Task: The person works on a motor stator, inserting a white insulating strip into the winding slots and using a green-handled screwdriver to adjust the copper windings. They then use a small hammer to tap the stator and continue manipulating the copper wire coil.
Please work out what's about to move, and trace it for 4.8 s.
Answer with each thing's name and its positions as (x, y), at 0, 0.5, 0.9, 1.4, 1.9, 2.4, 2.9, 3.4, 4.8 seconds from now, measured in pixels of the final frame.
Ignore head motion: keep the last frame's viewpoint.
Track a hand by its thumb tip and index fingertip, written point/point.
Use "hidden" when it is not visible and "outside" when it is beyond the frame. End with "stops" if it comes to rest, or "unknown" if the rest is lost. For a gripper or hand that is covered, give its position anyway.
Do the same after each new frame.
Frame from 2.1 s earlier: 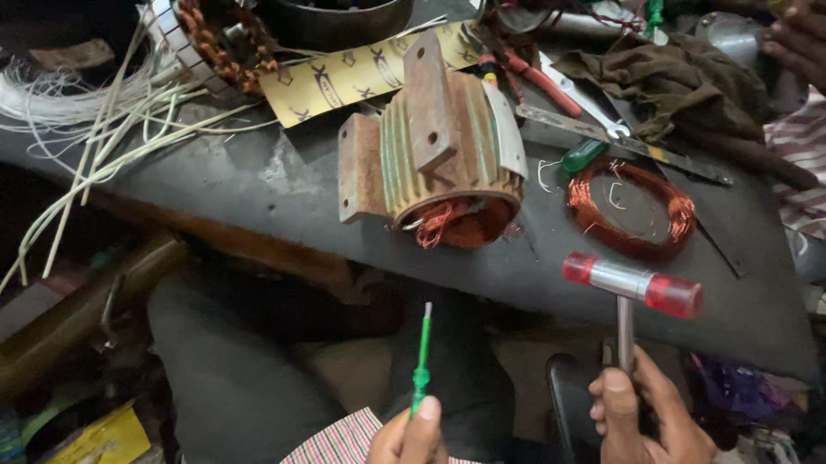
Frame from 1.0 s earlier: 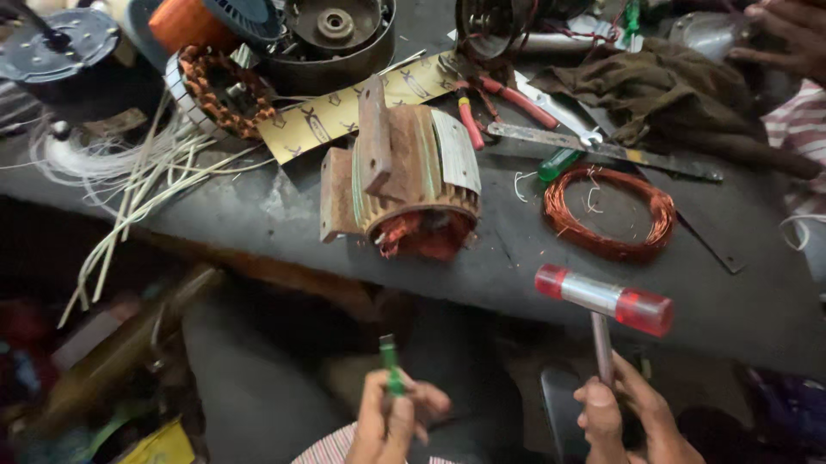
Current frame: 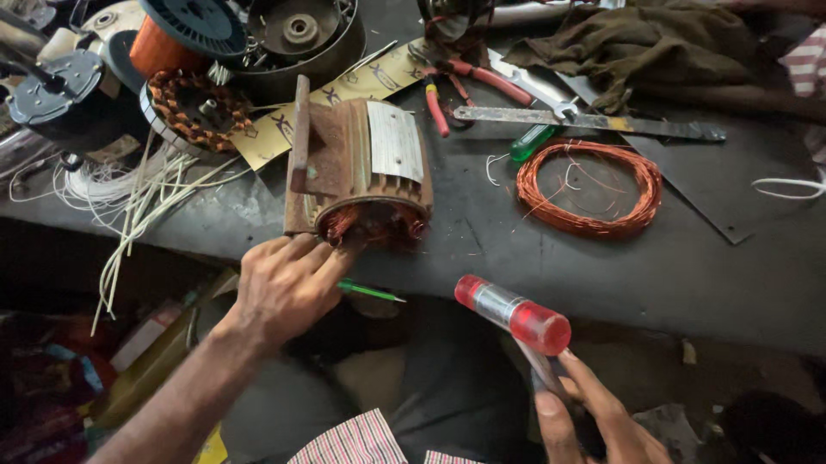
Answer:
green-handled tester screwdriver: (359, 289) (364, 350) (336, 353) (428, 374) (513, 317) (502, 87) (483, 135) stops
red-tipped mallet with black grip: (542, 370) (550, 362) (618, 329) (650, 297) (684, 154) (649, 64) (673, 87) stops
left hand: (334, 279)/(352, 242) (379, 300)/(371, 280) (359, 332)/(369, 321) (429, 396)/(438, 380) (528, 353)/(507, 266) (527, 143)/(521, 107) (521, 397)/(520, 380) (501, 412)/(503, 390) (589, 181)/(597, 152)
right hand: (553, 395)/(574, 359) (560, 400)/(584, 360) (623, 368)/(646, 334) (634, 332)/(659, 318) (698, 208)/(736, 150) (651, 103)/(660, 82) (613, 160)/(617, 145) (654, 143)/(655, 114) (613, 241)/(605, 226)

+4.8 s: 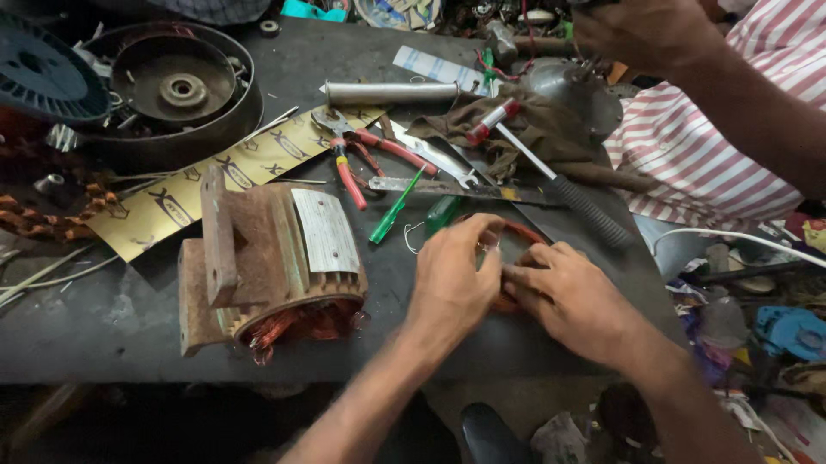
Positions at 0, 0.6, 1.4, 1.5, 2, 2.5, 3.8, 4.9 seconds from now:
copper wire coil: (497, 260) (506, 259) (513, 248) (511, 247) (502, 249) (500, 253) (530, 231) (478, 388)
copper wire coil: (494, 268) (504, 268) (495, 278) (493, 280) (490, 279) (482, 280) (492, 279) (492, 279)
left hand: (495, 248)/(498, 223) (507, 223)/(507, 216) (523, 213)/(520, 204) (518, 213)/(518, 201) (453, 232)/(465, 205) (449, 308)/(434, 261) (483, 285)/(481, 228) (471, 346)/(432, 279)
right hand: (518, 298)/(508, 284) (528, 294)/(533, 280) (552, 291)/(566, 276) (549, 289)/(566, 274) (554, 278)/(568, 254) (491, 222)/(494, 203) (548, 210)/(545, 194) (479, 441)/(488, 451)

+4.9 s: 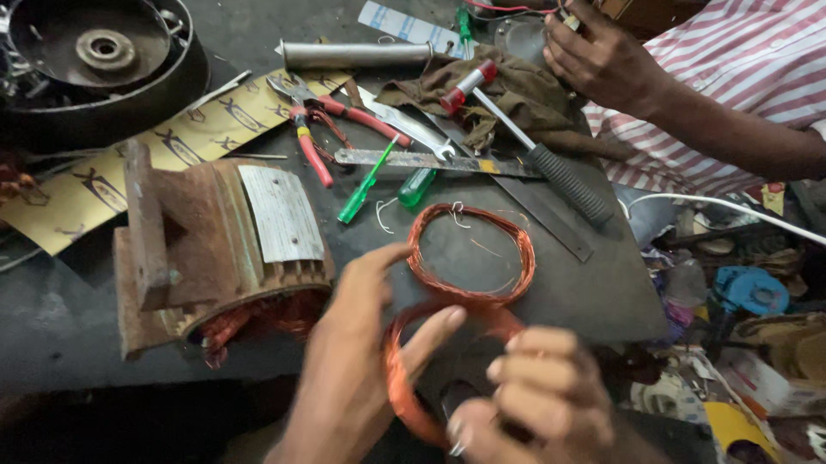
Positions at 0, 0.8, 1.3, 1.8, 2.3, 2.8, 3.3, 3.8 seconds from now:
copper wire coil: (454, 370) (390, 431) (322, 364) (322, 374) (317, 401) (223, 348) (287, 403) outside
left hand: (447, 326)/(404, 258) (321, 463)/(329, 440) (198, 375)/(229, 378) (246, 325)/(249, 379) (209, 392)/(262, 438) (48, 421)/(132, 438) outside outside
right hand: (456, 423)/(465, 434) outside/(357, 396) (377, 321)/(354, 318) (409, 288)/(363, 298) (403, 318)/(350, 296) (389, 404)/(385, 375) outside/(408, 305) outside

